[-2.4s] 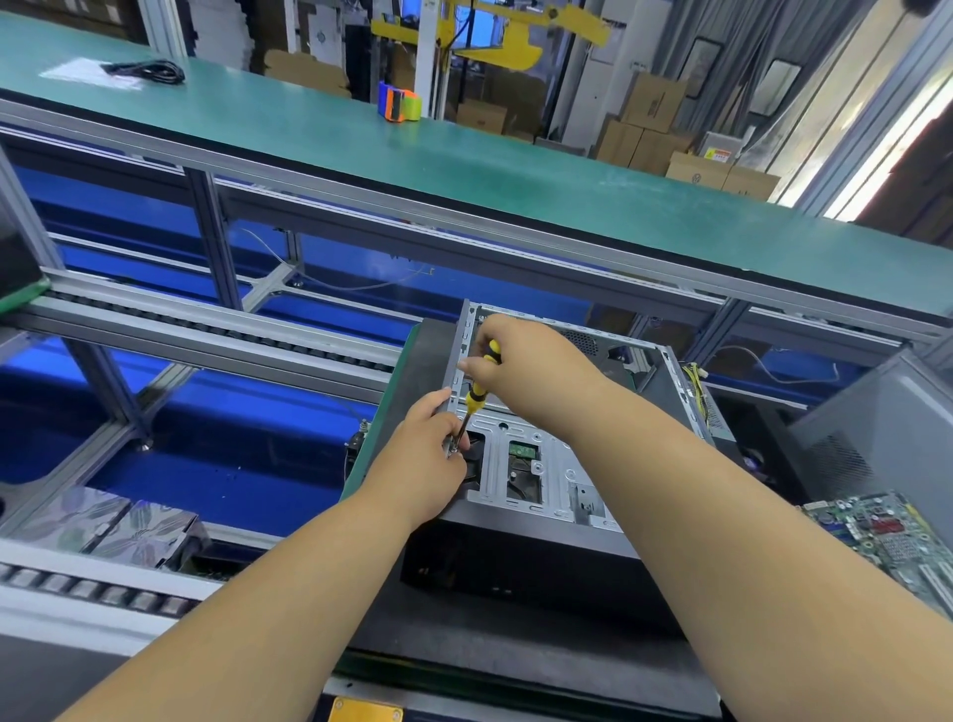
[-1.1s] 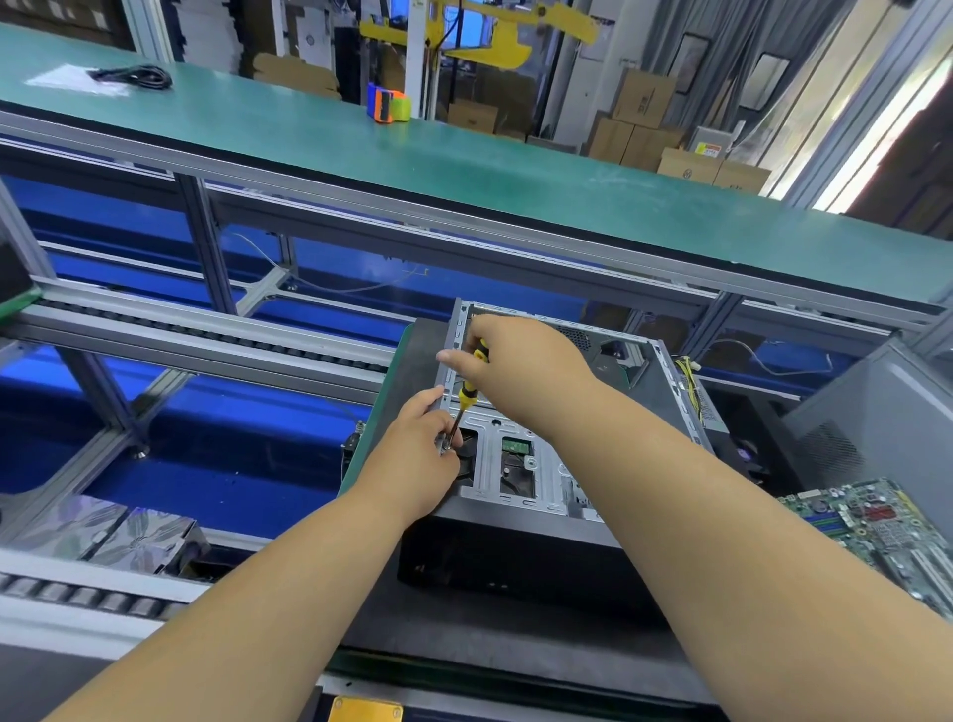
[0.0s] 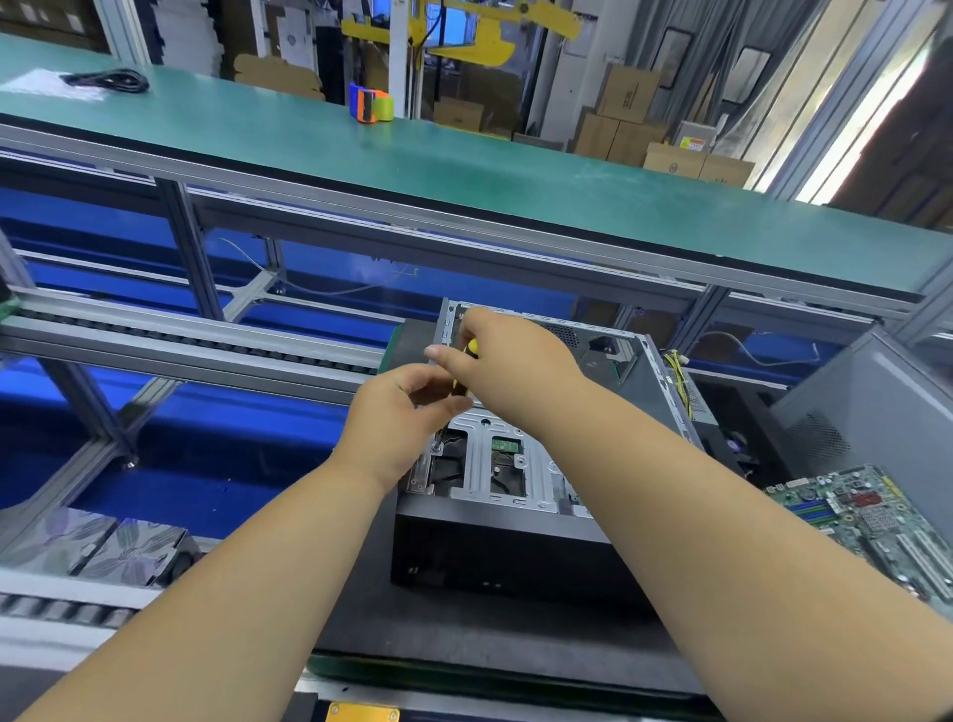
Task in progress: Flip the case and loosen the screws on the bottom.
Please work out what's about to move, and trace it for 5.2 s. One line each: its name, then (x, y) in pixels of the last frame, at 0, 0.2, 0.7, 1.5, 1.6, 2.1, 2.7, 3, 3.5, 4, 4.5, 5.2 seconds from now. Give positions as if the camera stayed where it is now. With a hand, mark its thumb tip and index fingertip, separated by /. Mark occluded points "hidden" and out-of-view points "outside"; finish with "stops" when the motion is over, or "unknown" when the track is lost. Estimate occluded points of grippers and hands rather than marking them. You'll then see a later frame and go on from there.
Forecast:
yellow and black screwdriver: (462, 372) (458, 385) (454, 397) (458, 393) (460, 393) (468, 391) (503, 376) (570, 353) (767, 398) (857, 445) (766, 452) (705, 584)
left hand: (469, 398)/(469, 383) (477, 399)/(462, 383) (455, 435)/(455, 406) (449, 428)/(444, 412) (449, 425)/(446, 409) (444, 431)/(440, 421) (454, 429)/(445, 409) (491, 400)/(489, 419) (731, 444)/(749, 457) (811, 515)/(805, 505) (739, 471)/(754, 473) (655, 447)/(669, 452)
right hand: (429, 342)/(466, 349) (441, 346)/(470, 350) (437, 361)/(461, 354) (460, 364)/(464, 352) (463, 363)/(467, 354) (457, 353)/(479, 355) (508, 332)/(520, 340) (591, 319)/(600, 336) (803, 393)/(797, 406) (885, 443)/(879, 456) (767, 472)/(760, 468) (699, 563)/(706, 563)

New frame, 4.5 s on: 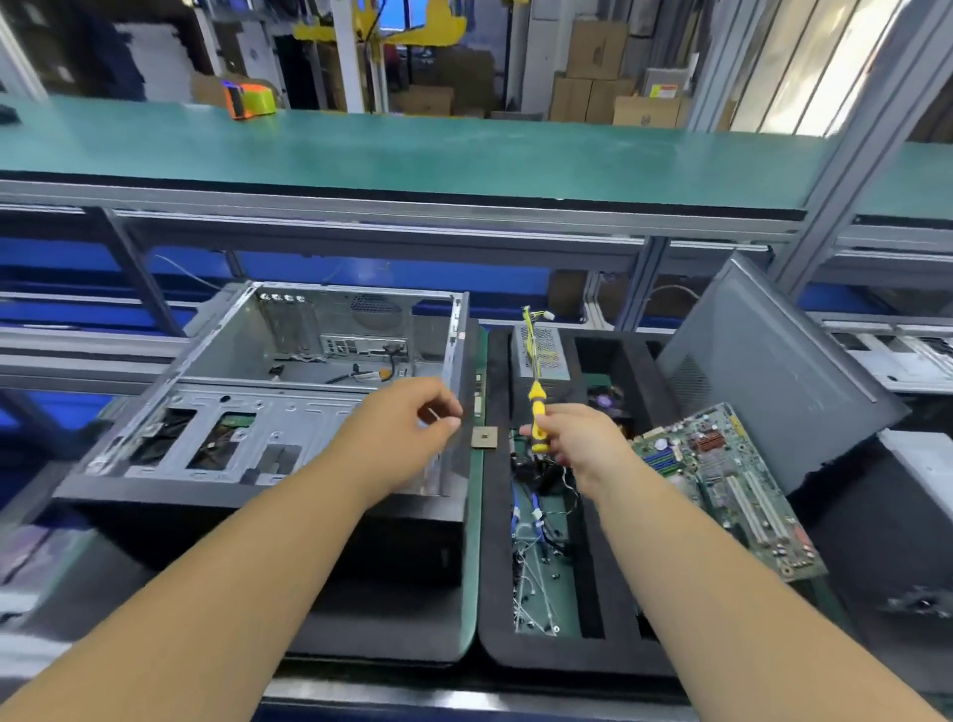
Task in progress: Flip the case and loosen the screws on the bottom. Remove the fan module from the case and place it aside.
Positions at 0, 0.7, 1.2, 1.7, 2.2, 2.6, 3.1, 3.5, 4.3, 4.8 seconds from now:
yellow and black screwdriver: (538, 399) (495, 546) hidden hidden hidden hidden hidden hidden hidden (480, 519)
hard drive with green circuit board: (213, 444) (213, 444) (213, 444) (213, 444) (216, 441) (213, 432) (249, 422) (246, 346) (358, 282) (534, 328)
left hand: (452, 421)/(458, 421) (364, 405)/(370, 408) (288, 369)/(294, 368) (167, 412)/(210, 355) (198, 404)/(230, 358) (186, 396)/(228, 348) (193, 351)/(215, 326) (198, 333)/(212, 311) (309, 291)/(322, 300) (464, 305)/(472, 322)
right hand: (539, 421)/(531, 417) (496, 525)/(499, 524) (501, 389)/(498, 394) (260, 369)/(268, 362) (236, 423)/(243, 372) (237, 415)/(241, 365) (261, 378)/(282, 382) (313, 331)/(313, 342) (435, 269)/(420, 268) (584, 314)/(584, 322)

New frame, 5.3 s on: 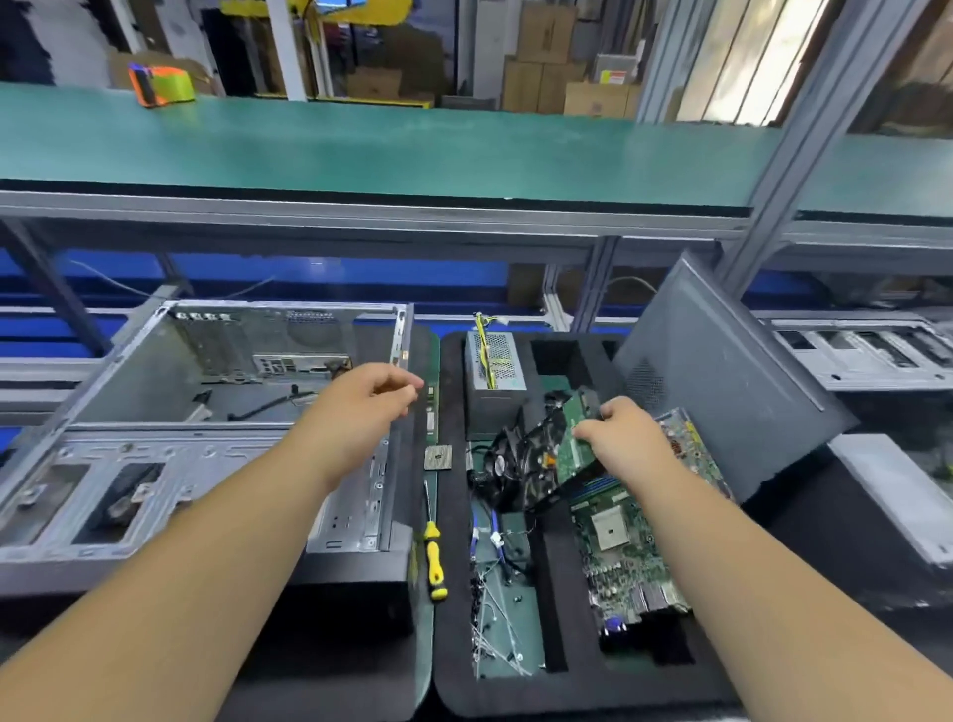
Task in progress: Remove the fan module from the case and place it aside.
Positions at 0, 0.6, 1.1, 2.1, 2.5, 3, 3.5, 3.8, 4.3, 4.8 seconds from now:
open metal computer case: (223, 454) (223, 454) (223, 454) (214, 451) (191, 398) (192, 270) (210, 288) (226, 289) (245, 271) (245, 257)
hard drive with green circuit board: (557, 451) (502, 498) (506, 494) hidden hidden hidden hidden (527, 479) stops
left hand: (406, 384)/(425, 384) (357, 427)/(378, 422) (291, 424)/(308, 418) (107, 405)/(98, 422) (70, 372)/(66, 383) (88, 320)/(77, 287) (104, 359)/(87, 323) (115, 384)/(126, 385) (175, 437)/(152, 390) (182, 410)/(151, 379)
right hand: (578, 425)/(602, 419) (498, 489)/(523, 473) (512, 473)/(532, 465) (355, 389)/(400, 413) (388, 390)/(389, 391) (326, 313)/(364, 292) (352, 349)/(382, 324) (344, 416)/(375, 396) (375, 391)/(376, 389) (374, 388)/(386, 373)

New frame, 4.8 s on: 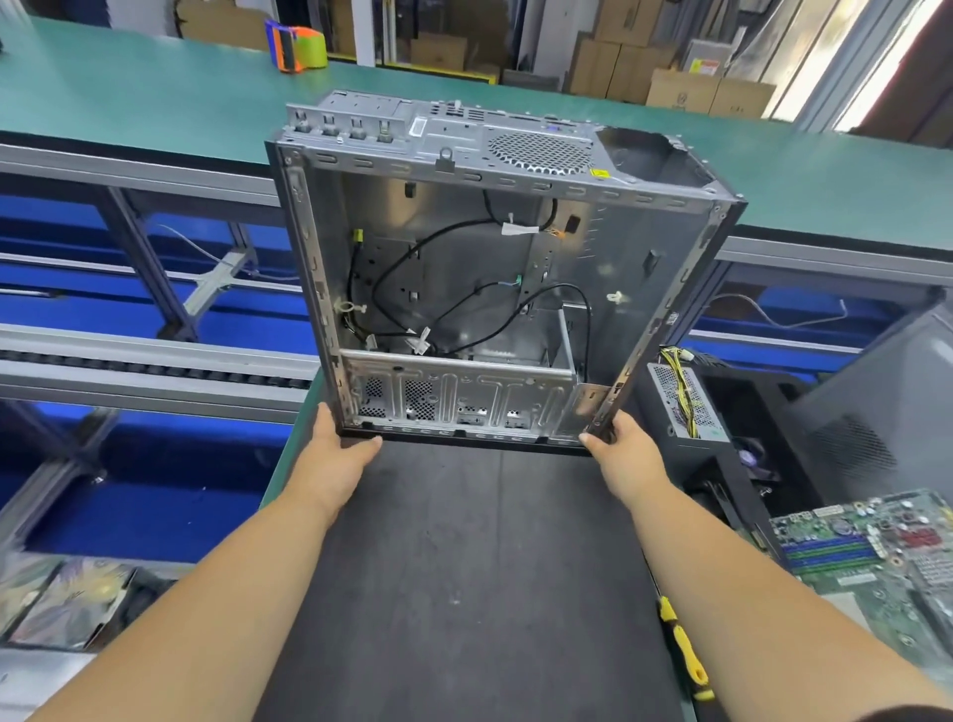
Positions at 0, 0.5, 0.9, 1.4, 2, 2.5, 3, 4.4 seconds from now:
yellow and black screwdriver: (672, 621) (672, 621) (684, 622) outside outside outside hidden outside
open metal computer case: (484, 283) (485, 308) stops
left hand: (378, 441)/(334, 399) (421, 512)/(436, 502) (459, 649)/(480, 642) outside outside outside outside outside
right hand: (583, 434)/(590, 416) (668, 585)/(672, 570) (683, 632)/(692, 630) outside outside outside outside outside

